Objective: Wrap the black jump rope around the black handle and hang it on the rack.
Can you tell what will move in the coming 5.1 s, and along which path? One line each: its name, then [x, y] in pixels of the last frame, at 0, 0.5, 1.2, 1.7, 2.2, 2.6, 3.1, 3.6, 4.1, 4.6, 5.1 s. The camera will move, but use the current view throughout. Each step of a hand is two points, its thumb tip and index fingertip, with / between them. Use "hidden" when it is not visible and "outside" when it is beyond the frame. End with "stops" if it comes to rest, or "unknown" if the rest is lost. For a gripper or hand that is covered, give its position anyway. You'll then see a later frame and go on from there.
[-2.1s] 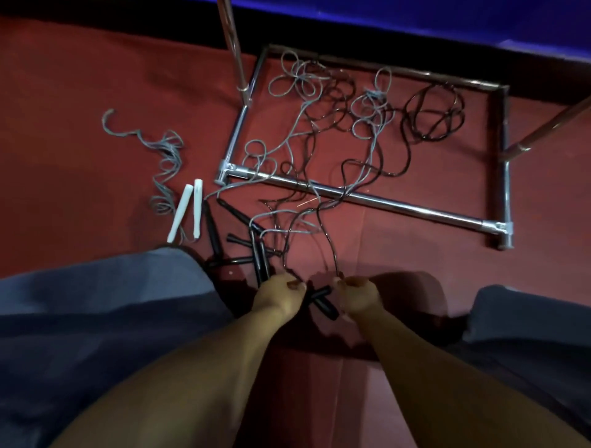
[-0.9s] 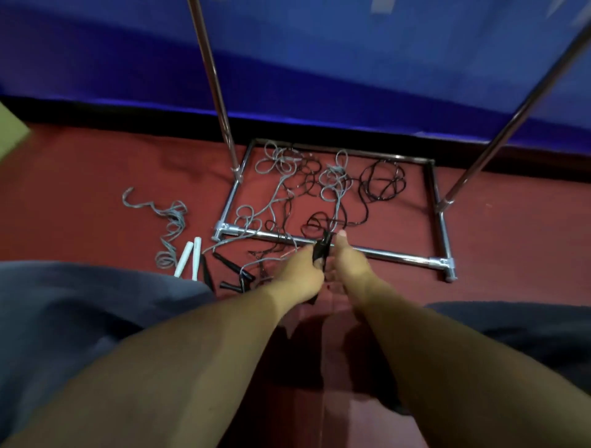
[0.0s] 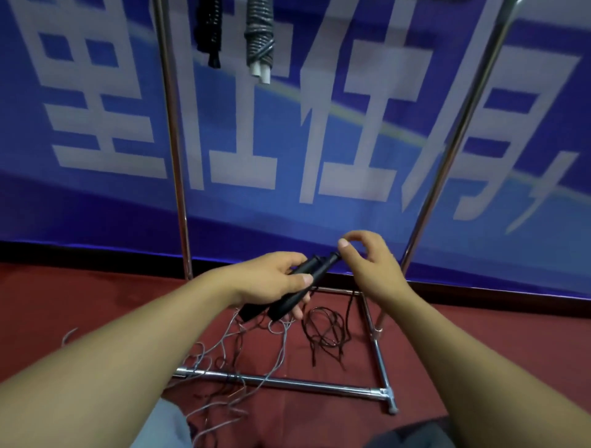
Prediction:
black jump rope with black handles: [305, 272] [303, 276] [303, 238] [283, 237] [263, 247] [250, 241] [252, 236] [267, 241] [254, 233] [210, 243] [230, 266]
left hand: [310, 276]/[311, 281] [319, 276]/[319, 281] [289, 245]/[287, 230] [260, 218]/[255, 222] [250, 210]/[259, 221] [225, 193]/[244, 203] [227, 184]/[251, 194] [278, 214]/[285, 224] [254, 203]/[268, 207] [213, 210]/[214, 214] [251, 257]/[243, 264]
right hand: [340, 243]/[340, 243] [332, 248]/[328, 267] [338, 230]/[335, 236] [306, 242]/[307, 256] [273, 277]/[282, 282] [277, 264]/[272, 286] [273, 257]/[259, 272] [276, 257]/[268, 273] [274, 249]/[258, 280] [279, 293]/[300, 315] [301, 259]/[312, 277]

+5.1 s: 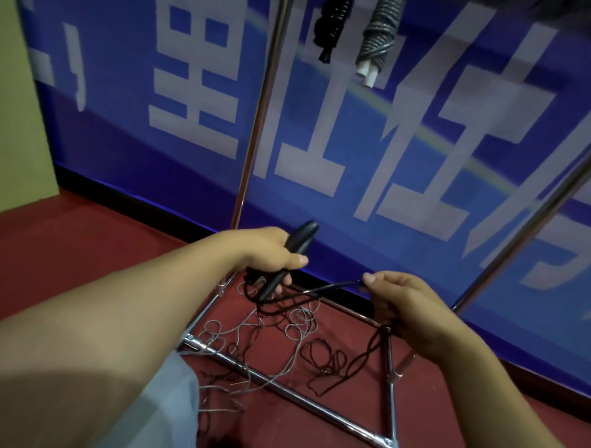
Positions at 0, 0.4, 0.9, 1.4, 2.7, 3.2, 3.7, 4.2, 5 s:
black jump rope with black handles: [284, 260] [314, 282] [329, 281] [337, 291] [287, 286] [310, 324] [354, 312] [334, 257] [302, 227]
left hand: [305, 257]/[295, 262] [341, 282]/[331, 288] [347, 301]/[343, 295] [354, 309]/[346, 322] [297, 294]/[284, 303] [311, 339]/[298, 346] [359, 335]/[346, 334] [350, 267]/[338, 280] [314, 235]/[306, 246]
right hand: [361, 276]/[368, 298] [366, 263]/[366, 269] [371, 258]/[365, 248] [377, 254]/[354, 274] [359, 305]/[376, 322] [363, 278]/[364, 300] [371, 274]/[368, 296] [355, 282]/[353, 306] [353, 275]/[352, 298]

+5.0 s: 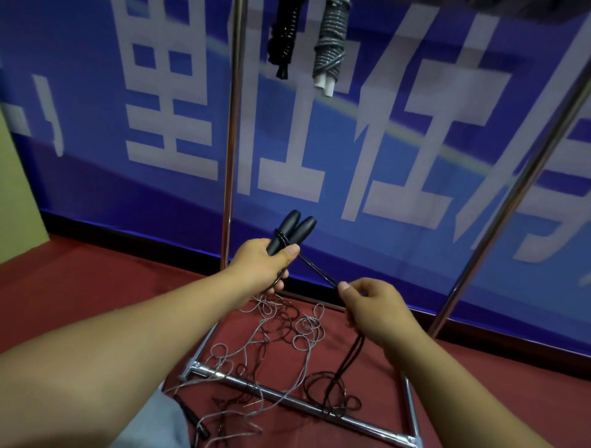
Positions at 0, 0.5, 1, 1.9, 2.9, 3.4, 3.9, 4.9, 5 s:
black jump rope with black handles: [284, 239] [288, 253] [310, 302] [331, 316] [347, 310] [321, 251] [309, 243] [298, 255] [298, 259]
left hand: [297, 245]/[291, 257] [298, 266]/[276, 269] [308, 320]/[291, 310] [326, 332]/[311, 322] [347, 334]/[326, 320] [331, 264]/[326, 267] [321, 252]/[317, 259] [308, 266]/[291, 270] [308, 271]/[292, 274]
right hand: [341, 279]/[342, 301] [325, 287]/[335, 313] [327, 288]/[336, 294] [345, 264]/[360, 287] [349, 279]/[353, 299] [349, 271]/[348, 284] [348, 277]/[351, 296] [346, 274]/[353, 285] [341, 278]/[346, 285]

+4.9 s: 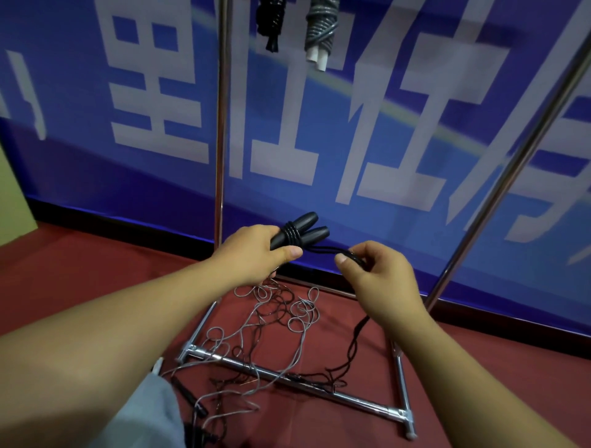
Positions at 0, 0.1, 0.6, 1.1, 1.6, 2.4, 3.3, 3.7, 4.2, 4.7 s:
black jump rope with black handles: [291, 236] [291, 240] [296, 253] [302, 273] [321, 290] [340, 308] [321, 226] [298, 212] [293, 216] [291, 231]
left hand: [301, 246]/[284, 251] [301, 252]/[285, 255] [305, 261]/[289, 270] [310, 284]/[295, 292] [322, 306]/[302, 305] [331, 324]/[313, 298] [326, 238]/[318, 254] [303, 220]/[301, 236] [299, 222]/[297, 235] [296, 243]/[278, 252]
right hand: [339, 254]/[345, 265] [334, 258]/[339, 265] [313, 272]/[321, 282] [325, 261]/[329, 273] [335, 261]/[339, 279] [338, 277]/[342, 274] [343, 256]/[346, 275] [340, 271]/[348, 256] [349, 255]/[348, 268] [343, 271]/[340, 278]

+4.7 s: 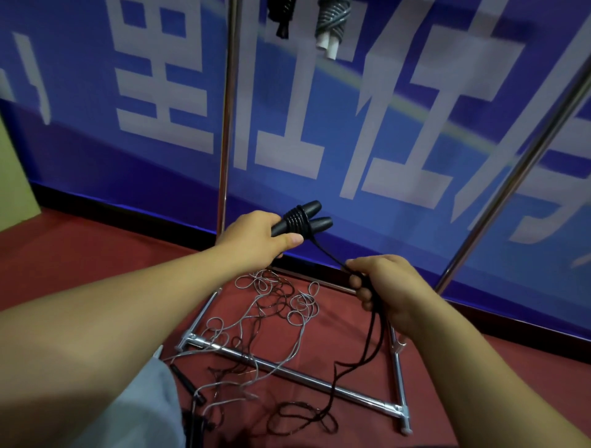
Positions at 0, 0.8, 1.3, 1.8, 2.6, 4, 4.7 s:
black jump rope with black handles: [295, 222] [298, 236] [317, 292] [325, 296] [329, 305] [299, 220] [282, 223]
left hand: [300, 234]/[282, 243] [304, 247]/[278, 250] [313, 306]/[296, 305] [321, 310]/[302, 300] [316, 319]/[298, 307] [300, 232]/[293, 243] [283, 234]/[270, 244]
right hand: [346, 264]/[344, 271] [330, 255]/[337, 276] [342, 255]/[341, 282] [345, 254]/[345, 281] [326, 267]/[338, 283] [343, 256]/[345, 266] [326, 265]/[332, 277]

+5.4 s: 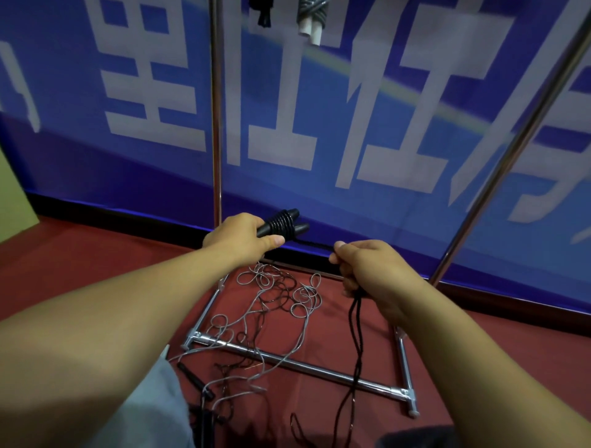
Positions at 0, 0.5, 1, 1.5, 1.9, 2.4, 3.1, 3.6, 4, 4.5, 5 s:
black jump rope with black handles: [280, 227] [312, 273] [326, 286] [337, 294] [346, 274] [345, 228] [294, 188] [290, 199] [284, 201] [299, 216] [295, 244]
left hand: [283, 234]/[263, 243] [305, 283]/[290, 285] [315, 299]/[305, 293] [326, 308]/[305, 301] [336, 293]/[319, 286] [331, 260]/[337, 256] [293, 209]/[291, 213] [284, 216]/[277, 223] [277, 217]/[275, 222] [290, 229]/[280, 232] [287, 255]/[273, 251]
right hand: [337, 241]/[329, 262] [346, 235]/[345, 251] [349, 239]/[348, 255] [344, 248]/[356, 262] [332, 242]/[346, 263] [335, 247]/[338, 251] [325, 239]/[320, 241] [312, 248]/[307, 258] [319, 258]/[314, 266] [311, 254]/[312, 275] [318, 260]/[307, 279]

